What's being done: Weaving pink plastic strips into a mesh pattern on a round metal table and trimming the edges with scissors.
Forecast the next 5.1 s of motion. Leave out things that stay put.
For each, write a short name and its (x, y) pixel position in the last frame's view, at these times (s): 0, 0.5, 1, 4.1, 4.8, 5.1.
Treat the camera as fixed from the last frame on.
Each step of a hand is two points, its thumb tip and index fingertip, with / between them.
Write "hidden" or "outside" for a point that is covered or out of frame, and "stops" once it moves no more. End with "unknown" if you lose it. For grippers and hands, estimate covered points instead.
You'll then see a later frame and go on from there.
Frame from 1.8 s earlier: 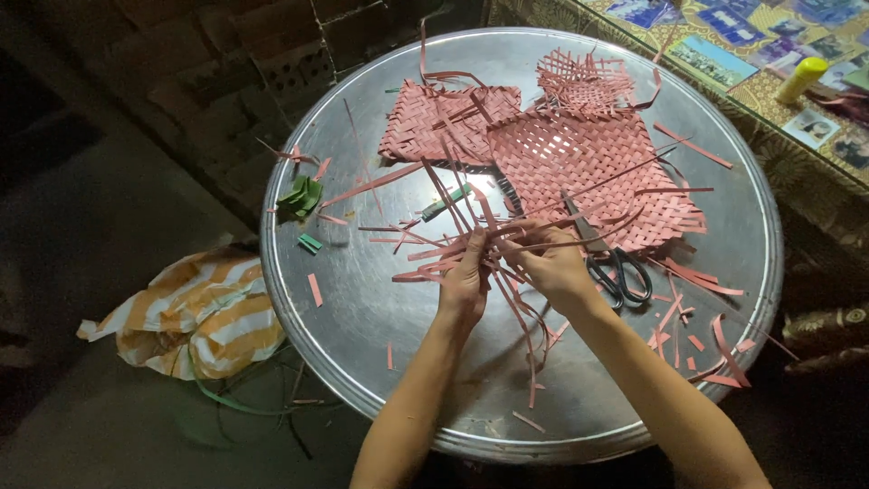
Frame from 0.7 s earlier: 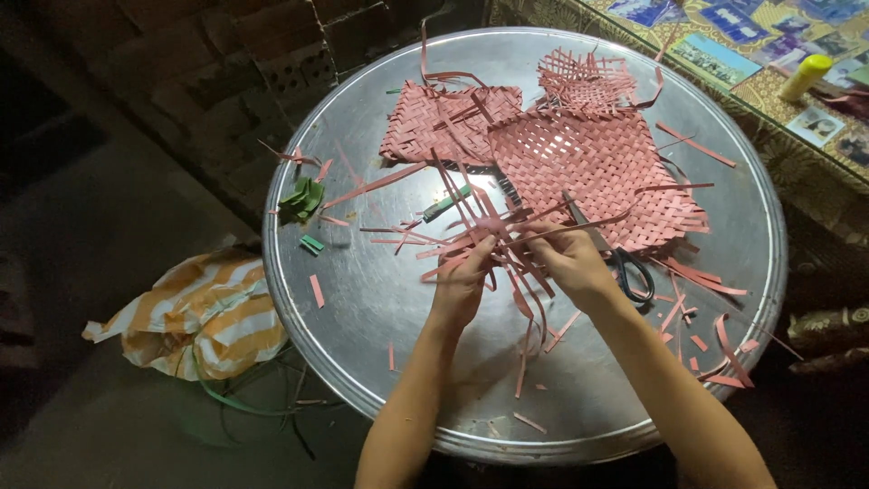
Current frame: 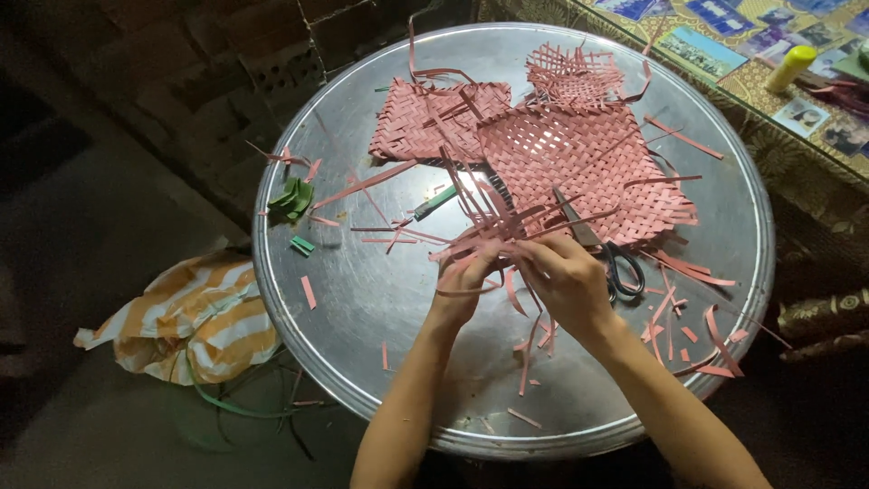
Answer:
small unfinished pink strip weave: (494, 236) (496, 233) (496, 241) (470, 223) (422, 212) (425, 211)
left hand: (502, 259)/(506, 243) (506, 257)/(505, 237) (512, 243)/(511, 232) (476, 239)/(493, 229) (415, 222)/(411, 206) (424, 222)/(425, 209)
right hand: (520, 257)/(517, 245) (536, 249)/(525, 241) (535, 254)/(514, 244) outside (585, 242)/(591, 230) (541, 239)/(525, 227)

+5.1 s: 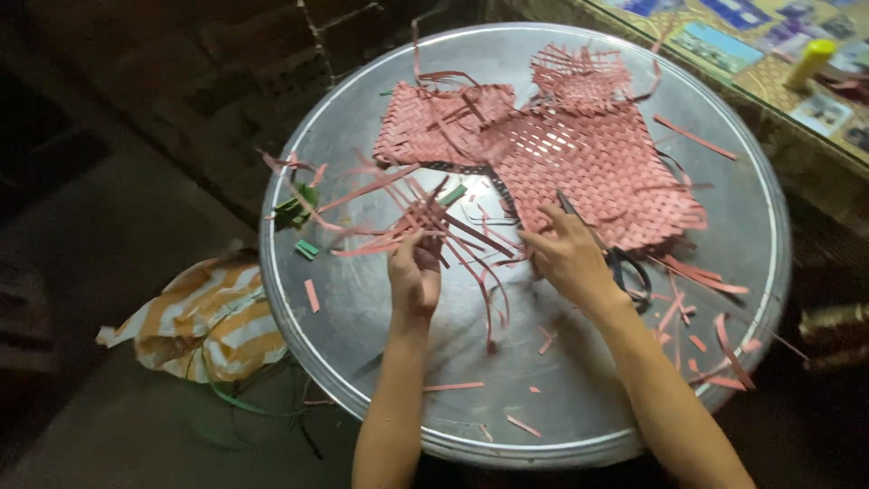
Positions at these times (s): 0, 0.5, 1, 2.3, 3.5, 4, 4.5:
left hand: (421, 228)/(422, 215) (401, 229)/(405, 222) (409, 230)/(413, 223) (409, 233)/(415, 224) (422, 234)/(410, 219) stops
right hand: (539, 245)/(523, 233) (539, 257)/(528, 236) (527, 268)/(520, 249) (530, 261)/(530, 252) stops

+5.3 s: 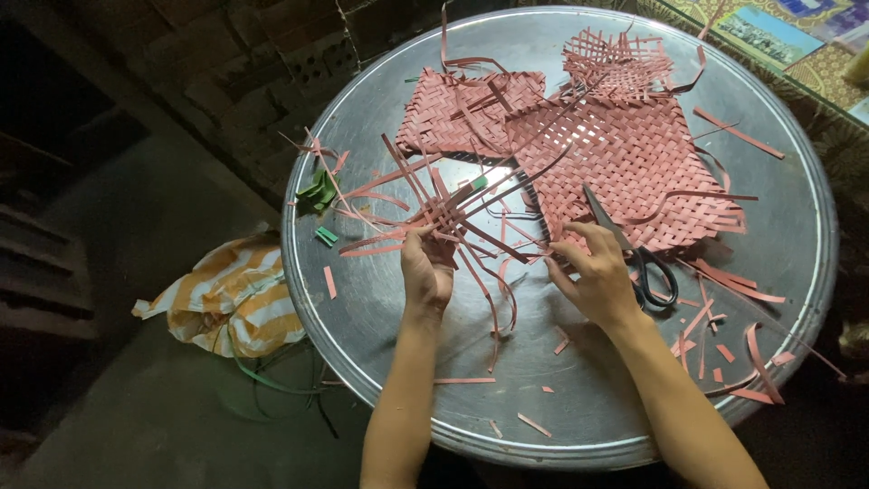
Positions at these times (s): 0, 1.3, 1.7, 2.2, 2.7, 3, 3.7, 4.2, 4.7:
small unfinished pink strip weave: (440, 215) (441, 218) (440, 216) (441, 216) (444, 216) (445, 218) (470, 224) (475, 237) (489, 241)
short pink plastic strip: (562, 345) (562, 345) (562, 345) (562, 345) (562, 345) (562, 338) (554, 247) (562, 217) (561, 239)
left hand: (431, 230)/(436, 216) (432, 228)/(438, 217) (433, 227)/(440, 218) (432, 227)/(437, 216) (432, 230)/(440, 222) (434, 229)/(442, 217) (475, 228)/(470, 212) (488, 240)/(479, 222) (493, 231)/(487, 217)
right hand: (546, 259)/(552, 247) (548, 259)/(552, 247) (547, 259)/(551, 247) (547, 259)/(551, 246) (589, 317)/(580, 306) (590, 334)/(581, 327) (583, 262)/(573, 253) (570, 244)/(568, 233) (564, 248)/(562, 245)

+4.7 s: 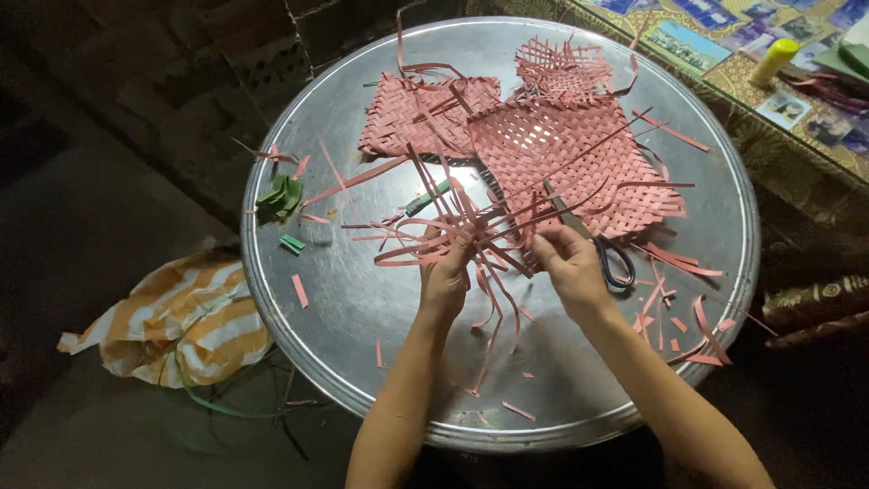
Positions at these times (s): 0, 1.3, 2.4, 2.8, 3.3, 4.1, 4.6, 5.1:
small unfinished pink strip weave: (468, 234) (469, 239) (476, 245) (478, 249) (478, 248) (481, 247) (478, 245) (475, 240)
short pink plastic strip: (535, 228) (508, 244) hidden hidden hidden hidden hidden hidden
left hand: (473, 223)/(465, 211) (476, 228)/(465, 220) (489, 233)/(478, 226) (492, 232)/(479, 222) (490, 231)/(480, 222) (488, 235)/(479, 228) (492, 234)/(479, 228) (484, 234)/(473, 226)
right hand: (537, 237)/(534, 235) (520, 250)/(512, 244) (511, 251)/(506, 247) (500, 251)/(503, 253) (504, 252)/(504, 256) (522, 258)/(515, 244) (536, 253)/(526, 244) (544, 269)/(551, 269)

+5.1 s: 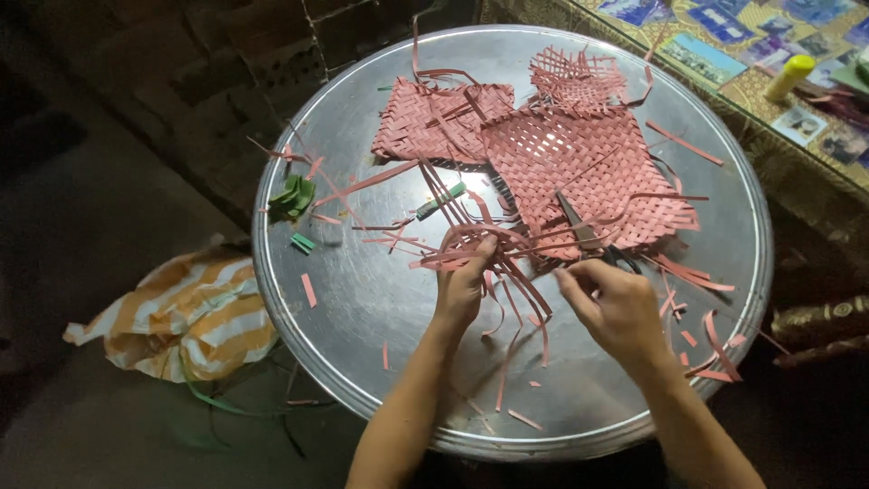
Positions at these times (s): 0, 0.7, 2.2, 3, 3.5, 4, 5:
small unfinished pink strip weave: (485, 244) (491, 249) (490, 240) (480, 240) (473, 234) (472, 229) (470, 240)
long curved pink plastic strip: hidden hidden hidden hidden hidden (697, 281) (828, 246)
left hand: (494, 239)/(483, 231) (502, 239)/(491, 233) (498, 238)/(484, 227) (483, 235)/(471, 223) (475, 245)/(469, 230) (471, 238)/(477, 239) (481, 231)/(481, 222)
right hand: (554, 277)/(561, 276) (529, 262)/(529, 261) (517, 258)/(522, 262) (513, 273)/(522, 255) (614, 298)/(624, 282) (706, 309)/(712, 291) (857, 255)/(858, 254)

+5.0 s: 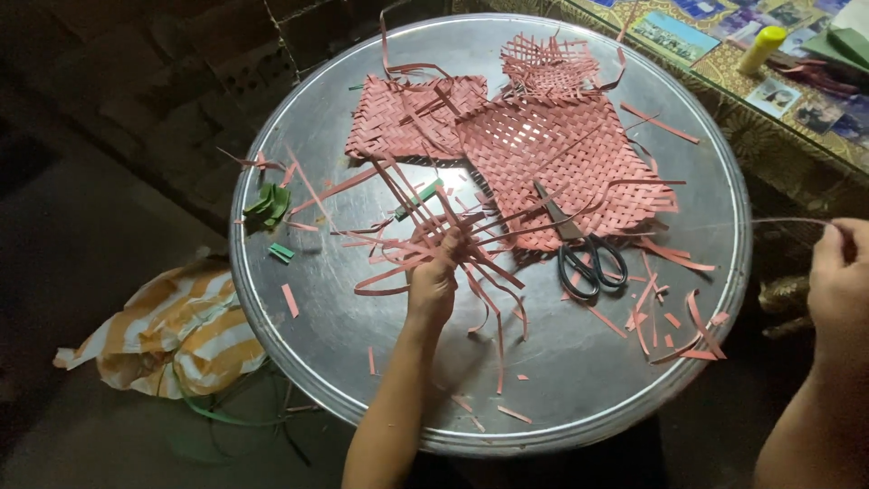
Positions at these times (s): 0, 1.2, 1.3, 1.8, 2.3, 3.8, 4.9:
small unfinished pink strip weave: (445, 240) (384, 229) (385, 229) (395, 230) (399, 234) (413, 235) (417, 237)
long curved pink plastic strip: (801, 220) (695, 285) stops
long thin pink plastic strip: hidden (451, 200) (447, 195) (558, 58) (532, 170) (544, 174) (469, 204)
left hand: (455, 231)/(455, 222) (382, 227)/(376, 215) (384, 228)/(377, 214) (396, 222)/(389, 208) (420, 224)/(405, 209) (430, 235)/(421, 224) (434, 226)/(420, 216)
right hand: (830, 227)/(831, 226) (451, 223)/(455, 212) (450, 215)/(453, 208) (552, 100)/(549, 92) (534, 172)/(531, 163) (530, 192)/(522, 181) (484, 220)/(480, 211)

